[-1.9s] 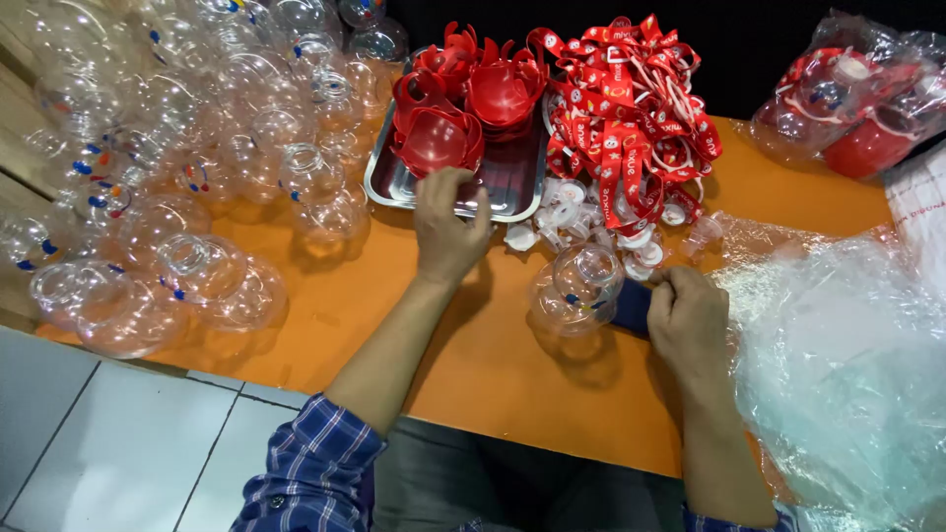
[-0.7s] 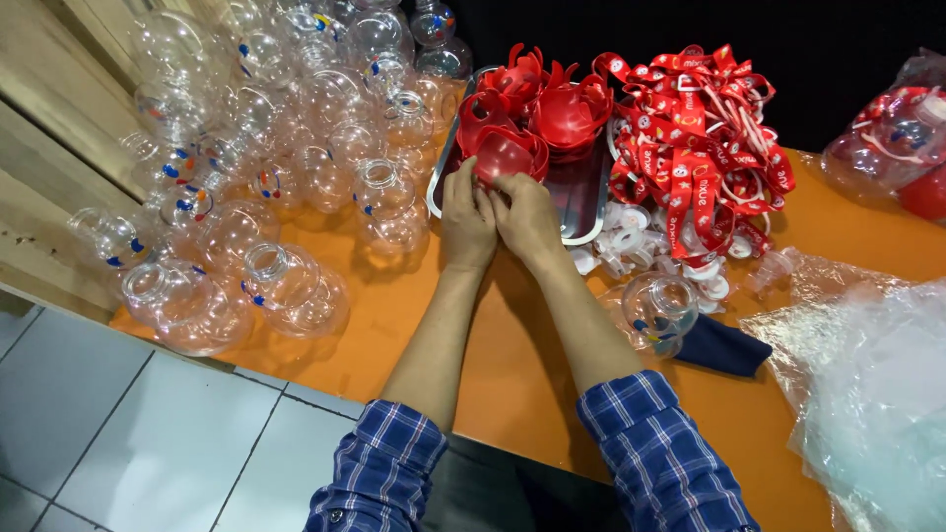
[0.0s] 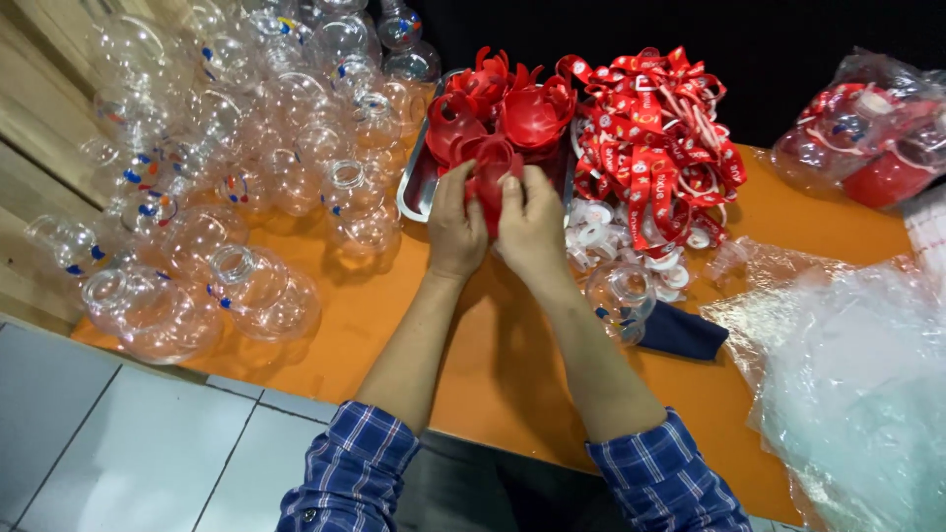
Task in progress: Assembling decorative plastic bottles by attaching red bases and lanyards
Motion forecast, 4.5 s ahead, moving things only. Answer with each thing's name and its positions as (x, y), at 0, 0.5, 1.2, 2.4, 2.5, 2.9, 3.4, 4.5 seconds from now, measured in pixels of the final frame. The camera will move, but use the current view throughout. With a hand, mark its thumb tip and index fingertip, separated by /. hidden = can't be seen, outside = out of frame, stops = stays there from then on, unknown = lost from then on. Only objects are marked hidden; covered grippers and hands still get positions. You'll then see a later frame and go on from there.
red plastic bottle base: (495, 177) (535, 158) (654, 321) (657, 338) (677, 331) (673, 314) (655, 313) (626, 290)
clear plastic bottle: (616, 303) (616, 303) (616, 303) (587, 282) (586, 280) (551, 274) (527, 270) (528, 272)
dark blue cloth: (681, 332) (681, 332) (681, 332) (681, 332) (681, 332) (681, 332) (681, 332) (662, 319)
left hand: (469, 198)/(477, 160) (449, 173)/(448, 162) (505, 219)/(508, 187) (590, 316)/(586, 228) (591, 316)/(586, 227) (555, 310)/(558, 233) (555, 300)/(543, 188) (616, 304)/(614, 300)
right hand: (511, 178)/(503, 184) (556, 169)/(536, 171) (723, 266)/(714, 306) (673, 274)/(674, 307) (697, 269)/(695, 303) (702, 265)/(695, 289) (693, 261)/(689, 292) (650, 351)/(659, 321)

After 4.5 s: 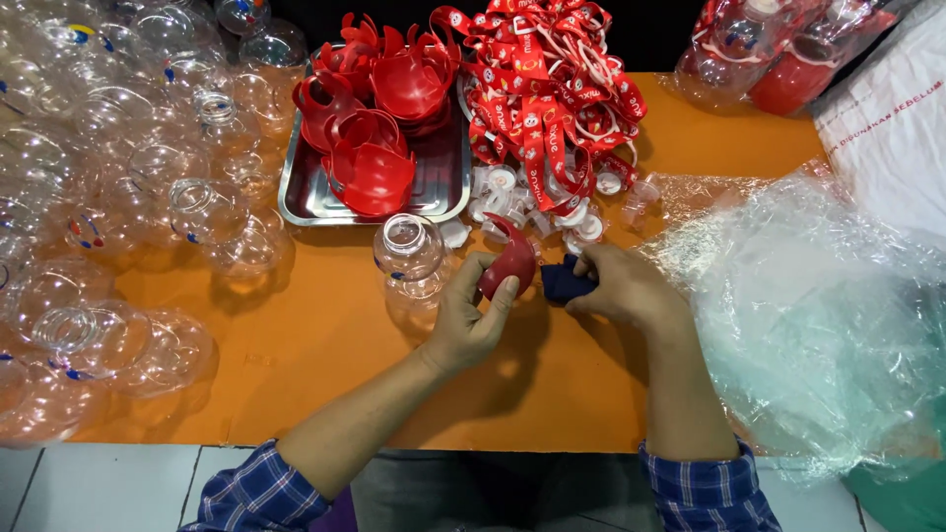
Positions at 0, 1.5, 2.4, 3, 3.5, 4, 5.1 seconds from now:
red plastic bottle base: (508, 266) (492, 268) (527, 255) (519, 225) (508, 250) (522, 255) (532, 246)
dark blue cloth: (568, 281) (501, 248) (536, 218) (508, 233) (525, 218) (551, 215) (505, 246)
left hand: (511, 278)/(511, 273) (490, 262)/(508, 247) (525, 246)/(538, 238) (493, 240)/(502, 225) (489, 243)/(501, 228) (489, 251)/(502, 238) (509, 246)/(520, 237)
right hand: (571, 312)/(578, 278) (503, 283)/(499, 230) (546, 244)/(528, 204) (512, 283)/(503, 240) (535, 273)/(522, 224) (567, 257)/(560, 211) (513, 295)/(496, 250)

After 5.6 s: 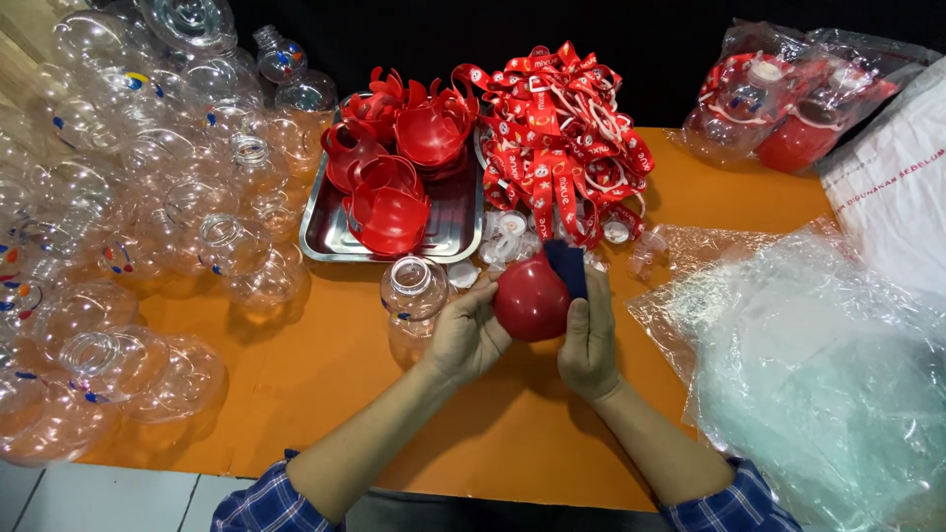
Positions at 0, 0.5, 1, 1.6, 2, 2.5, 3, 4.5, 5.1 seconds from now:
red plastic bottle base: (531, 300) (538, 313) (540, 329) (546, 327) (539, 329) (537, 324) (518, 308) (542, 332) (530, 327)
dark blue cloth: (566, 267) (563, 290) (559, 316) (601, 274) (540, 285) (550, 277) (556, 281) stops
left hand: (494, 285)/(506, 270) (551, 335)/(525, 268) (561, 370)/(539, 289) (556, 360)/(539, 289) (552, 362)/(540, 286) (545, 358)/(537, 288) (548, 347)/(509, 276) (542, 362)/(541, 297) (555, 352)/(539, 287)
right hand: (585, 304)/(567, 268) (585, 294)/(578, 340) (573, 315)/(577, 343) (644, 265)/(619, 286) (550, 294)/(544, 294) (554, 286)/(549, 283) (535, 317)/(538, 300) (562, 288)/(551, 281) (536, 311)/(534, 295)

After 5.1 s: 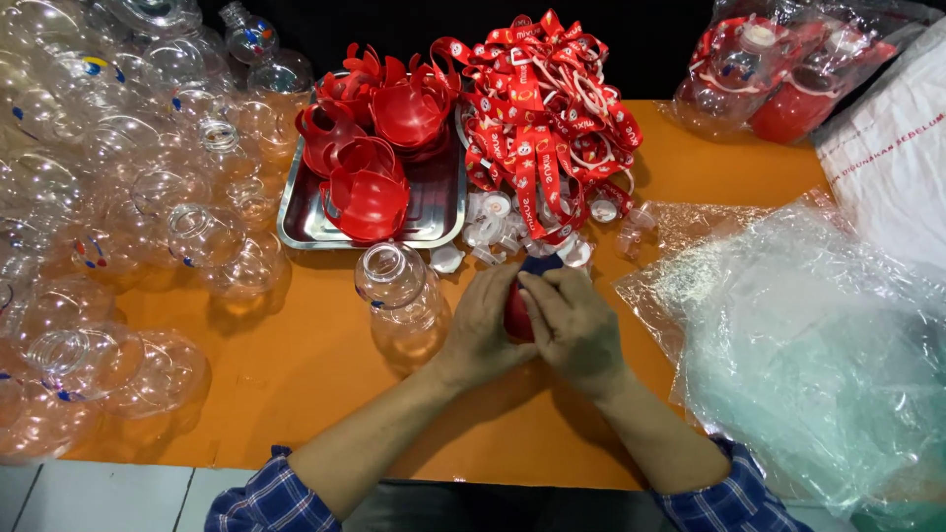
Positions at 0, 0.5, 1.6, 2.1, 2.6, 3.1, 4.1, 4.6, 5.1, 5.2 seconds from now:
red plastic bottle base: (519, 310) (529, 304) (517, 289) (527, 288) (538, 299) (541, 315) (504, 298) (505, 312) stops
dark blue cloth: (540, 267) (566, 264) hidden (552, 270) (568, 299) (571, 300) (513, 354) (554, 319) (512, 322) (509, 325)
left hand: (545, 334)/(527, 268) (558, 334)/(520, 272) (505, 283)/(525, 275) (509, 283)/(531, 278) (512, 298)/(539, 310) (515, 309)/(530, 311) (509, 298)/(505, 258) (491, 282)/(523, 265) (487, 284)/(520, 269) (482, 278)/(523, 269)
right hand: (524, 293)/(522, 277) (583, 258)/(574, 242) (542, 286)/(527, 242) (558, 291)/(550, 239) (597, 260)/(555, 288) (584, 249)/(564, 281) (523, 328)/(511, 335) (561, 318)/(549, 255) (524, 336)/(503, 306) (514, 338)/(487, 313)

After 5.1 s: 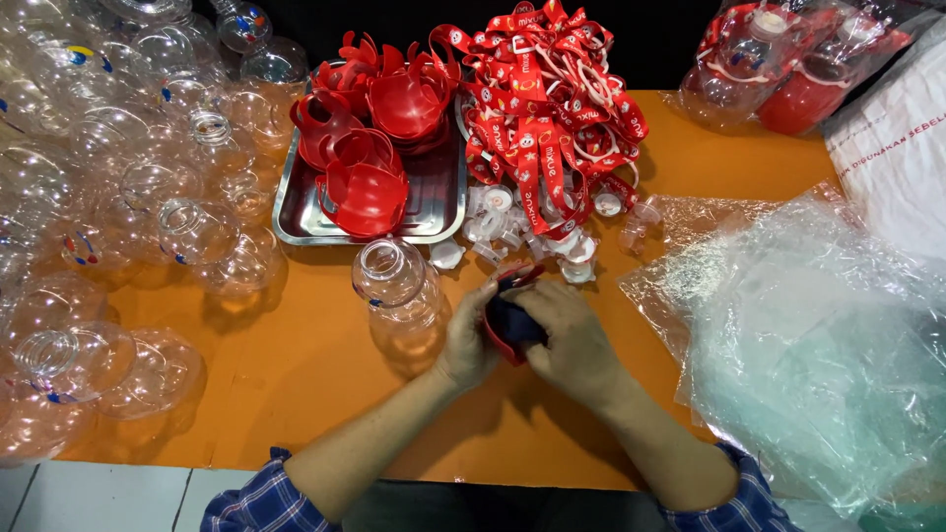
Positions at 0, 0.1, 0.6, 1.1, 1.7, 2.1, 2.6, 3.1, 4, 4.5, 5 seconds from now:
red plastic bottle base: (504, 316) (504, 316) (517, 339) (511, 329) (507, 328) (509, 335) (520, 340) (509, 331) stops
dark blue cloth: (516, 321) (512, 323) (528, 301) (520, 314) (512, 318) (511, 322) (532, 303) (512, 317) (503, 326) (513, 316) (512, 297)
left hand: (490, 281)/(523, 265) (484, 275)/(527, 266) (499, 278)/(537, 288) (493, 273)/(535, 275) (496, 271)/(537, 281) (503, 275)/(544, 283) (509, 280)/(538, 284) (491, 272)/(531, 280) (506, 272)/(549, 275) (510, 266)/(548, 283) (503, 271)/(531, 282)
right hand: (527, 335)/(507, 304) (518, 337)/(490, 312) (528, 298)/(541, 286) (529, 332)/(523, 315) (498, 334)/(495, 313) (531, 344)/(515, 323) (521, 301)/(533, 289) (526, 339)/(516, 319) (508, 351)/(492, 338) (510, 331)/(502, 309) (522, 314)/(511, 302)

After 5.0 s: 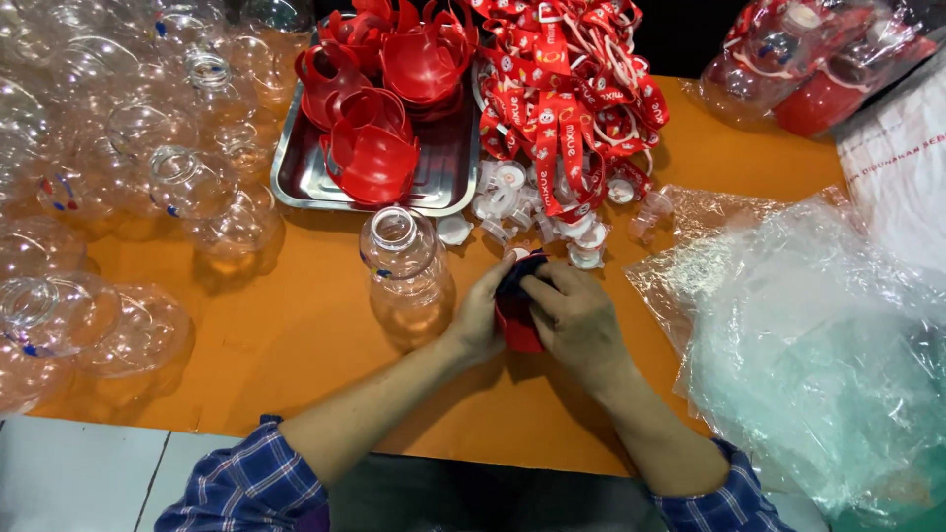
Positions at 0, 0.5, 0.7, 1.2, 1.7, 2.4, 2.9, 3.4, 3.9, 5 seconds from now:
dark blue cloth: (523, 278) (521, 308) (525, 323) (537, 280) (536, 286) (525, 299) (523, 305) (528, 298) (525, 320) (541, 285)
left hand: (515, 250)/(542, 264) (516, 252)/(547, 257) (525, 252)/(550, 254) (516, 252)/(538, 270) (521, 255)/(544, 261) (520, 252)/(541, 261) (523, 253)/(544, 267) (528, 253)/(549, 263) (535, 260)/(563, 267) (524, 250)/(548, 265)
right hand: (532, 296)/(522, 283) (531, 329)/(529, 313) (519, 339)/(512, 334) (528, 273)/(532, 276) (545, 306)/(551, 292) (515, 319)/(508, 305) (509, 323)/(509, 317) (517, 310)/(515, 305) (527, 322)/(531, 326) (549, 309)/(550, 294)

